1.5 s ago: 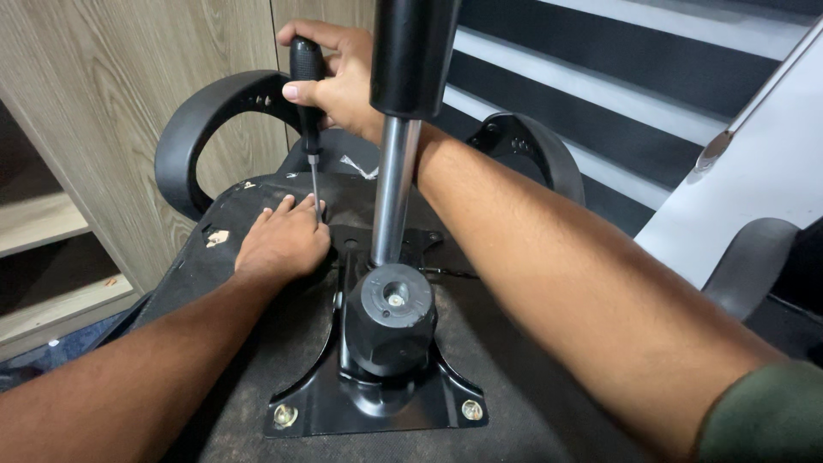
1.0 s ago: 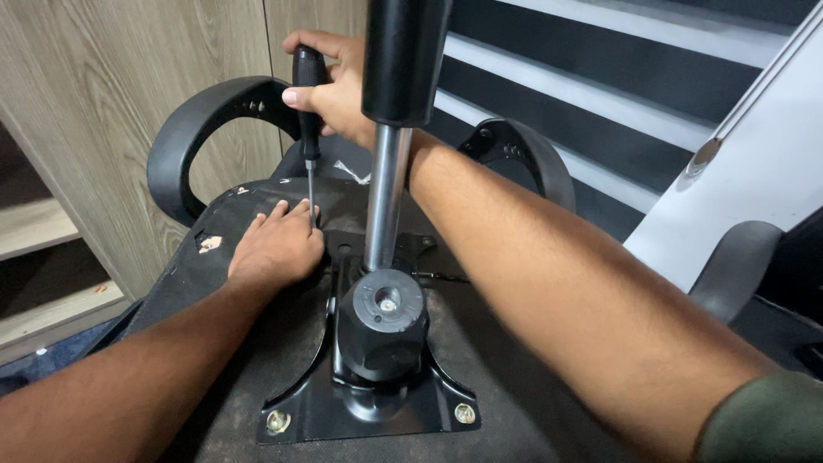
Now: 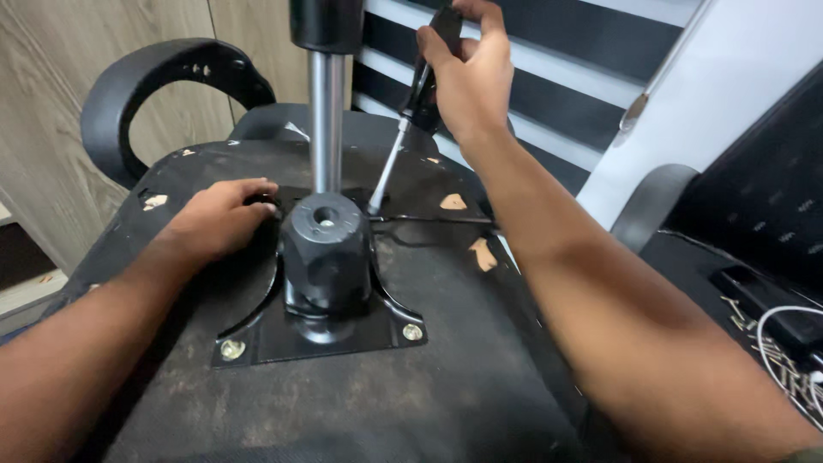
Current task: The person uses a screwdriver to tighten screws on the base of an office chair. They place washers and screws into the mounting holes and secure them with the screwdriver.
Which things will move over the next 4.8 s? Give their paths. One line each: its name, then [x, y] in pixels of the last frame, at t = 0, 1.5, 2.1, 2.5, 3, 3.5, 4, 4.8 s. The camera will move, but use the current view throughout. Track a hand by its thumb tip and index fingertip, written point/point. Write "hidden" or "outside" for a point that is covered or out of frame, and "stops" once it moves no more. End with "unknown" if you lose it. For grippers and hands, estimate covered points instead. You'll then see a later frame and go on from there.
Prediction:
black-handled screwdriver: [417, 93] [725, 343] stops
brass screw with washer: hidden hidden hidden [702, 186] [393, 153] [366, 155] [374, 157] [372, 169]
left hand: [267, 208]/[272, 188] [308, 220]/[311, 216] [302, 219]/[306, 214] [295, 208]/[309, 205] [327, 169]/[336, 163] [351, 160]/[353, 159] [361, 162]/[362, 156] [362, 171]/[364, 161]
right hand: [422, 39]/[455, 11] [722, 308]/[735, 312] [729, 327]/[735, 313] [711, 185]/[715, 176] [395, 158]/[392, 144] [373, 159]/[372, 152] [377, 160]/[379, 150] [385, 161]/[381, 158]

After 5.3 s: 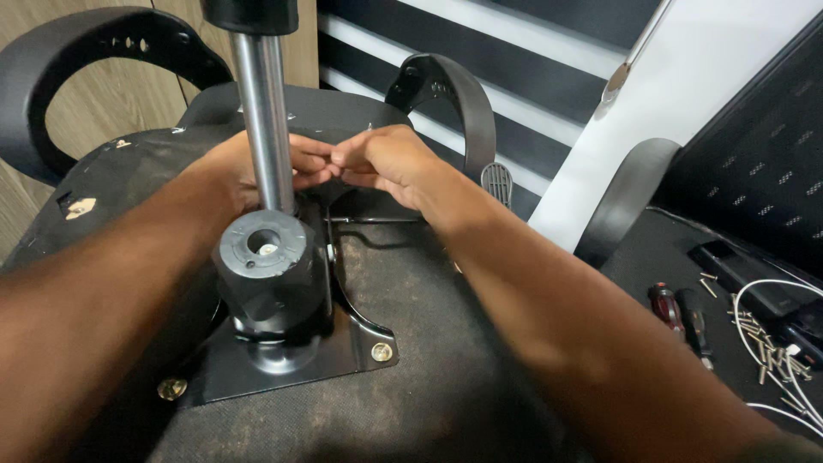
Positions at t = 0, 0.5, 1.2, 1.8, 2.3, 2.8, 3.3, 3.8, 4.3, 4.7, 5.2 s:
black-handled screwdriver: [698, 337] [698, 337] [698, 337] [698, 337] [712, 370] [718, 382] [721, 302] [731, 13] [437, 38] [426, 51] [423, 59]
brass screw with washer: [333, 161] [345, 175] [347, 177] [348, 180] [346, 186] stops
left hand: [319, 164]/[329, 152] [309, 185]/[325, 148] [312, 189]/[332, 156] [340, 190]/[347, 172] [344, 189]/[344, 182] [346, 188]/[350, 170] [344, 191]/[354, 185] [345, 191]/[340, 181] [344, 194]/[345, 181] stops
right hand: [342, 159]/[337, 157] [357, 169]/[351, 167] [353, 170]/[352, 172] [350, 148]/[373, 151] [635, 253]/[669, 244] [701, 313]/[717, 317] [747, 252]/[773, 258] outside [457, 11]/outside [431, 30]/outside [423, 45]/outside

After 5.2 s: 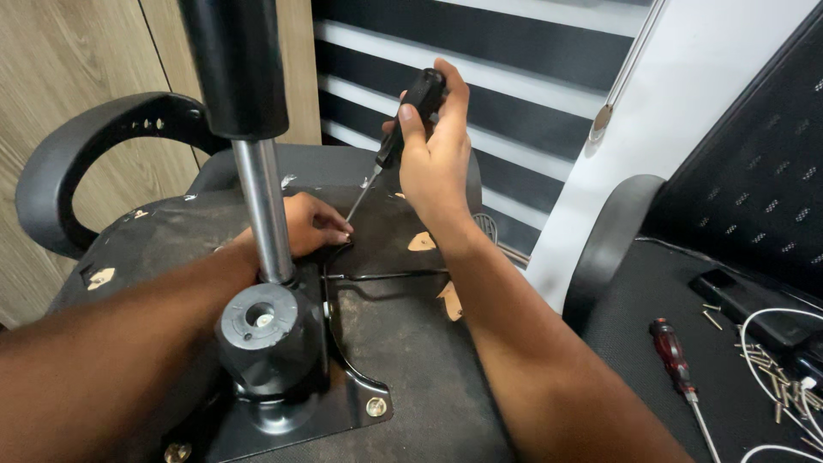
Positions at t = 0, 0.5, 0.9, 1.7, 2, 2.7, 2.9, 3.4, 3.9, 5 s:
black-handled screwdriver: [393, 144] [377, 145] [360, 141] [341, 143] [337, 136] [347, 139] [358, 144] [341, 146] [340, 146] [351, 143]
right hand: [406, 113]/[438, 65] [385, 121]/[406, 64] [368, 118]/[368, 53] [315, 114]/[332, 61] [324, 97]/[325, 42] [334, 102]/[344, 54] [356, 99]/[367, 49] [328, 108]/[354, 60] [325, 108]/[351, 55] [348, 117]/[362, 44]

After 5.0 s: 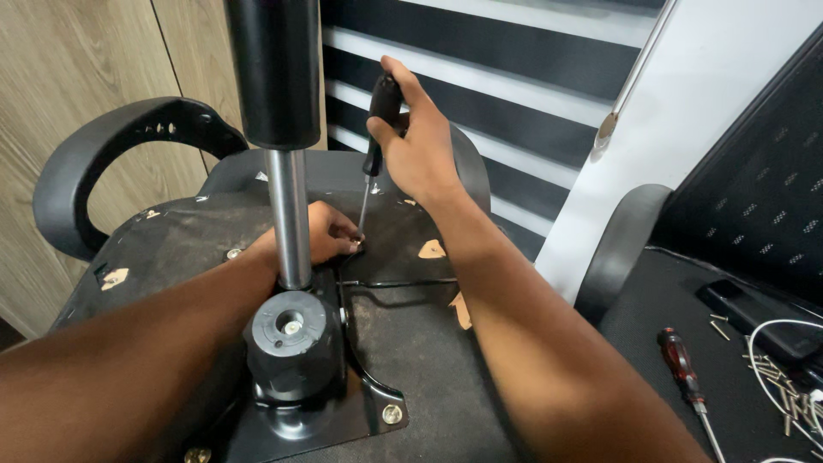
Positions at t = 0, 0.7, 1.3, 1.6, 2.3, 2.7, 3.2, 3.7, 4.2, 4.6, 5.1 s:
right hand: [367, 124]/[384, 54] [367, 125]/[394, 68] [365, 131]/[379, 61] [369, 125]/[393, 65] [363, 130]/[372, 67] [371, 119]/[371, 66] [363, 114]/[371, 68] [367, 100]/[378, 61] [371, 114]/[384, 63] [357, 124]/[375, 78] [352, 118]/[367, 77]

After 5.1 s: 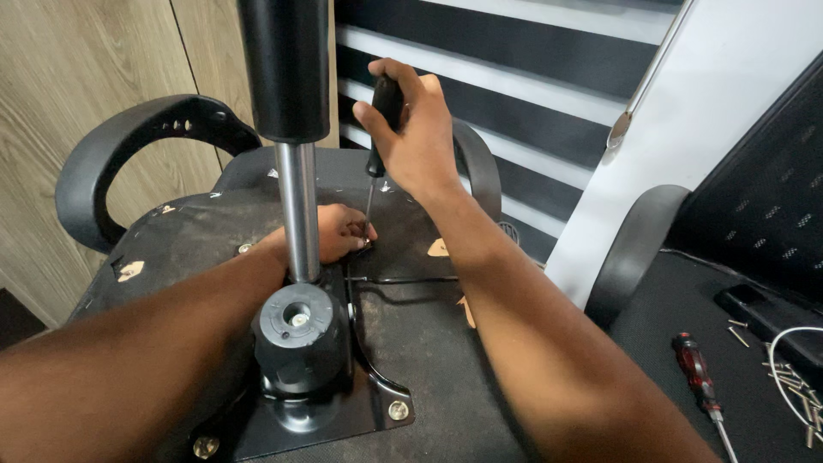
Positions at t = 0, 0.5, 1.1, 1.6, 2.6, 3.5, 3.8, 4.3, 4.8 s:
right hand: [360, 112]/[375, 70] [366, 111]/[381, 69] [359, 101]/[359, 52] [367, 98]/[375, 46] [359, 112]/[361, 58] [357, 117]/[375, 57] [362, 119]/[382, 62] [362, 119]/[379, 71] [357, 115]/[367, 69]

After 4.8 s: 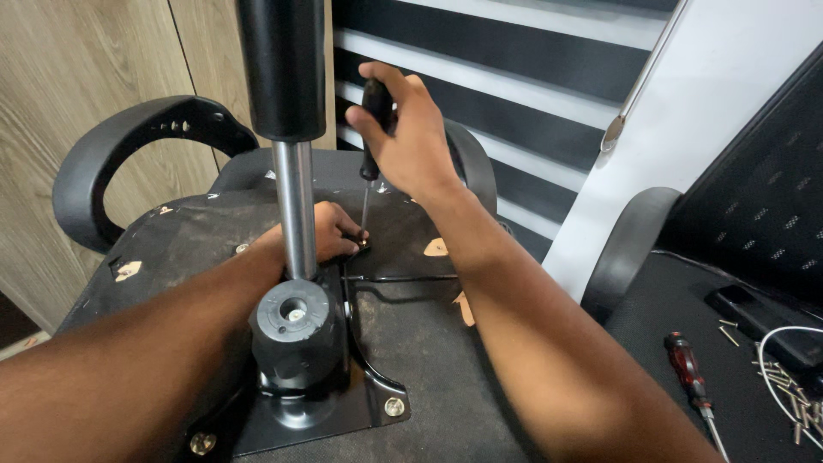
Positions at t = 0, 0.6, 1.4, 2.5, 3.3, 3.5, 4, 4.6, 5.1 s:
left hand: [355, 251]/[364, 239] [354, 249]/[362, 239] [354, 250]/[365, 237] [354, 249]/[363, 237] [360, 246]/[370, 224] [363, 245]/[380, 217] [364, 251]/[375, 233] [365, 253]/[373, 235] [370, 239]/[350, 238]
right hand: [356, 119]/[365, 75] [354, 104]/[358, 54] [369, 104]/[381, 70] [359, 109]/[360, 63] [351, 113]/[368, 84] [371, 103]/[371, 69] [355, 109]/[357, 78] [358, 108]/[364, 75] [362, 102]/[368, 65]

